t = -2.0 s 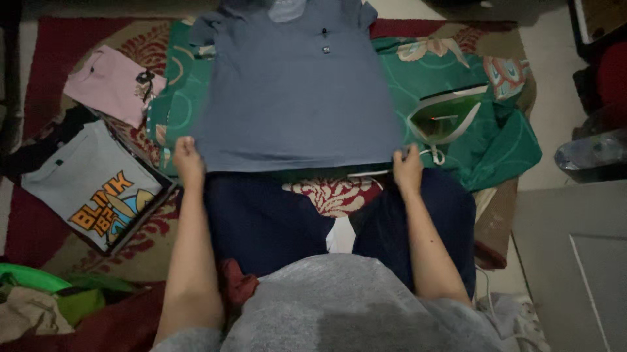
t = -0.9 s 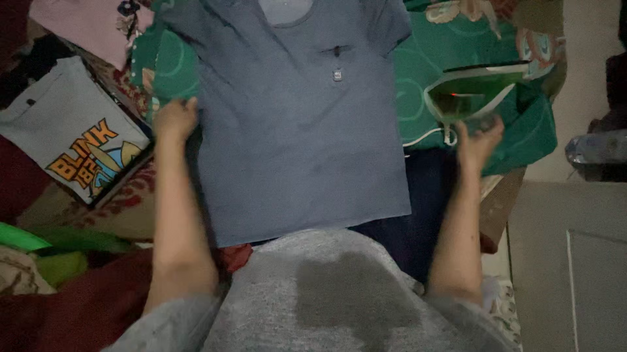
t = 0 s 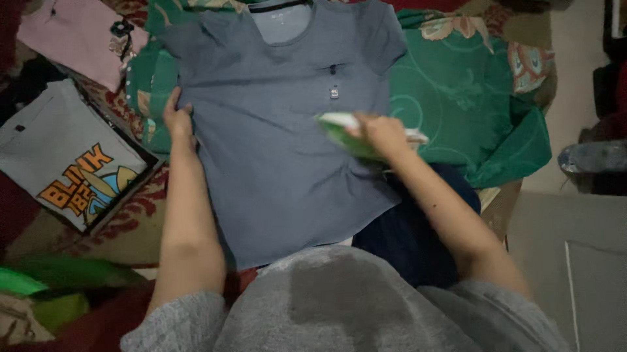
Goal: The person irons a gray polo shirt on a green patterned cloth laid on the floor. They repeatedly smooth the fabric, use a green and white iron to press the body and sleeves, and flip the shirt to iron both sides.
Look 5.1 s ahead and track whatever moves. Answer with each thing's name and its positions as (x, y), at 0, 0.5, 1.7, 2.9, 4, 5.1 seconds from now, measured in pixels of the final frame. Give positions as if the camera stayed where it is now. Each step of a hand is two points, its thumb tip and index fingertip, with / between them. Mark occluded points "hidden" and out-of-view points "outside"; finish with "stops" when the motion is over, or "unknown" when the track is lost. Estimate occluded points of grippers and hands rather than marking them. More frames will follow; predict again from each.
blue-gray T-shirt: (294, 125) (284, 128) (283, 132) (284, 131) (289, 138) (288, 135)
green and white iron: (364, 137) (386, 105) (508, 119) (330, 140) (376, 139) (293, 109)
left hand: (190, 107)/(179, 87) (175, 112)/(166, 89) (384, 153)/(382, 149) (409, 211)/(417, 192) (183, 117)/(177, 118) (187, 115)/(178, 98)
right hand: (348, 128)/(356, 118) (378, 90)/(393, 85) (513, 115)/(535, 106) (308, 138)/(316, 122) (370, 118)/(384, 113) (274, 92)/(284, 80)

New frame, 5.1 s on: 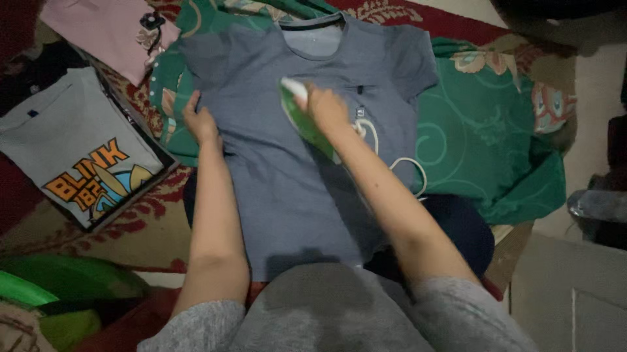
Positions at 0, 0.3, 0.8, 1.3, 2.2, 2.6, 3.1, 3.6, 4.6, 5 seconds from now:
blue-gray T-shirt: (302, 142) (306, 143) (305, 143) (309, 141) (323, 138) (323, 138) (323, 138) (318, 135) (281, 163) (273, 160)
green and white iron: (312, 117) (324, 102) (347, 161) (414, 130) (443, 141) (505, 119) (499, 133) (512, 132) stops
left hand: (206, 110)/(199, 92) (207, 112)/(201, 95) (207, 111)/(201, 93) (207, 109)/(201, 91) (237, 114)/(222, 95) (254, 119)/(239, 102) (250, 120)/(236, 106) (243, 114)/(231, 106) (284, 149)/(278, 135) (326, 124)/(324, 105)
right hand: (296, 99)/(307, 89) (314, 83)/(325, 75) (334, 153)/(345, 142) (404, 114)/(419, 107) (432, 123)/(446, 120) (503, 112)/(512, 117) (481, 141)/(505, 136) (399, 149)/(411, 137) (390, 142)/(399, 145) (398, 140)/(405, 138)

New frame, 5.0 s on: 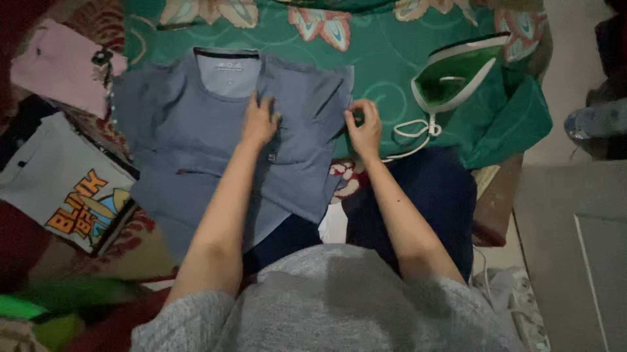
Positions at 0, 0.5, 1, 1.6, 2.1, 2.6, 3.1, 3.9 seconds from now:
blue-gray T-shirt: (227, 166) (224, 162) (220, 160) (225, 151) (230, 152) (228, 158) stops
left hand: (278, 116)/(271, 97) (274, 85)/(271, 74) (267, 68)/(268, 56) (276, 70)/(270, 46) (347, 148)/(351, 136) (354, 141)/(345, 134) (356, 143)/(351, 135) (359, 186)/(361, 176)
right hand: (347, 113)/(354, 109) (358, 129)/(365, 121) (365, 93)/(368, 92) (326, 114)/(330, 107) (369, 97)/(379, 91) (380, 85)/(379, 81) (380, 89)/(379, 82) (349, 94)/(361, 67)

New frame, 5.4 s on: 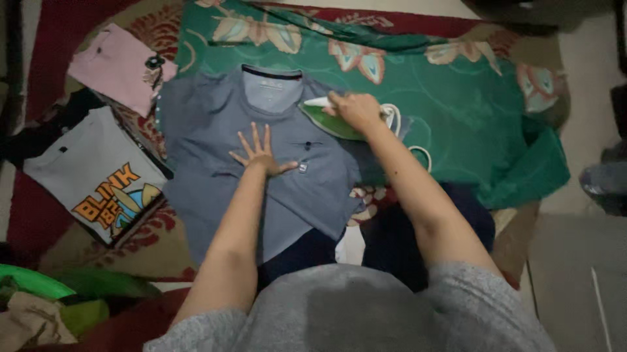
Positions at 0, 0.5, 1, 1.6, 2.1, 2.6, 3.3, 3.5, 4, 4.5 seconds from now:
green and white iron: (341, 117) (335, 94) (349, 128) (362, 120) (346, 106) (339, 105) (404, 138) (388, 131) (370, 139) (387, 150)
left hand: (297, 168)/(265, 126) (298, 170)/(265, 124) (299, 169)/(266, 123) (301, 171)/(266, 125) (300, 168)/(266, 124) (300, 169)/(265, 124) (302, 166)/(267, 121) (302, 167)/(266, 123) (353, 180)/(349, 165) (352, 183)/(365, 173)
right hand: (323, 109)/(334, 97) (322, 82)/(337, 74) (338, 116)/(350, 108) (348, 106)/(364, 101) (331, 87)/(345, 77) (324, 90)/(340, 83) (394, 119)/(412, 119) (374, 120)/(385, 110) (359, 123)/(372, 117) (375, 133)/(389, 129)

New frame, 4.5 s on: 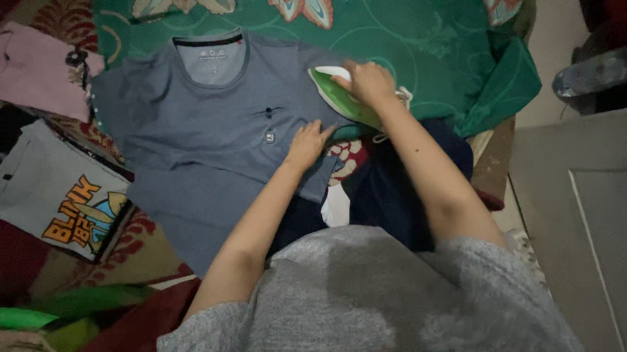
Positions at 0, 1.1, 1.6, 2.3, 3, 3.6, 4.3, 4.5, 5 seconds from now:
blue-gray T-shirt: (220, 154) (220, 154) (220, 154) (220, 154) (220, 154) (223, 152) (223, 155) (219, 159) (218, 180)
green and white iron: (351, 96) (343, 101) (399, 76) (443, 57) (428, 56) stops
left hand: (322, 139)/(333, 126) (314, 176)/(316, 170) (321, 178)/(319, 169) (322, 173)/(318, 167) (264, 137)/(267, 132) (224, 129)/(227, 122) (222, 124)/(227, 120) (217, 123)/(215, 115) (195, 116)/(192, 93)
right hand: (333, 79)/(347, 71) (328, 89)/(344, 81) (392, 53)/(410, 52) (442, 71)/(462, 62) (390, 95)/(411, 79) (300, 82)/(301, 66) (283, 82)/(288, 56) (272, 116)/(273, 102) (304, 196)/(301, 183)

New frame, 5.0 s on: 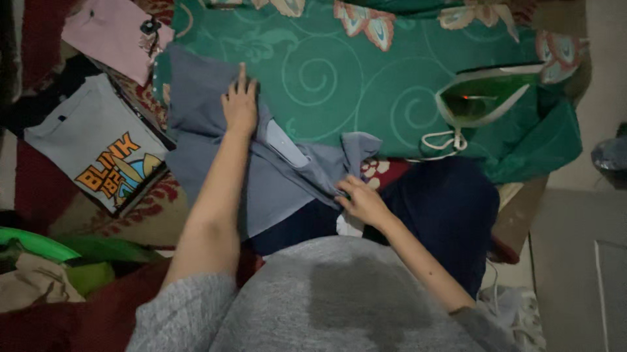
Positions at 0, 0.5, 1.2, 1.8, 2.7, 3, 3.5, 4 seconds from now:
blue-gray T-shirt: (255, 166) (264, 165) (252, 186) outside (302, 49) (304, 49) stops
left hand: (249, 101)/(253, 80) (239, 108)/(239, 92) (189, 168)/(183, 159) outside (199, 101)/(189, 96) (251, 115)/(246, 106) (288, 132)/(295, 122) (311, 141)/(316, 139)
right hand: (337, 201)/(338, 188) (312, 208)/(328, 173) (314, 190)/(316, 174) outside (363, 153)/(365, 142) (391, 130)/(411, 114) (403, 123)/(426, 122) (471, 114)/(505, 117)

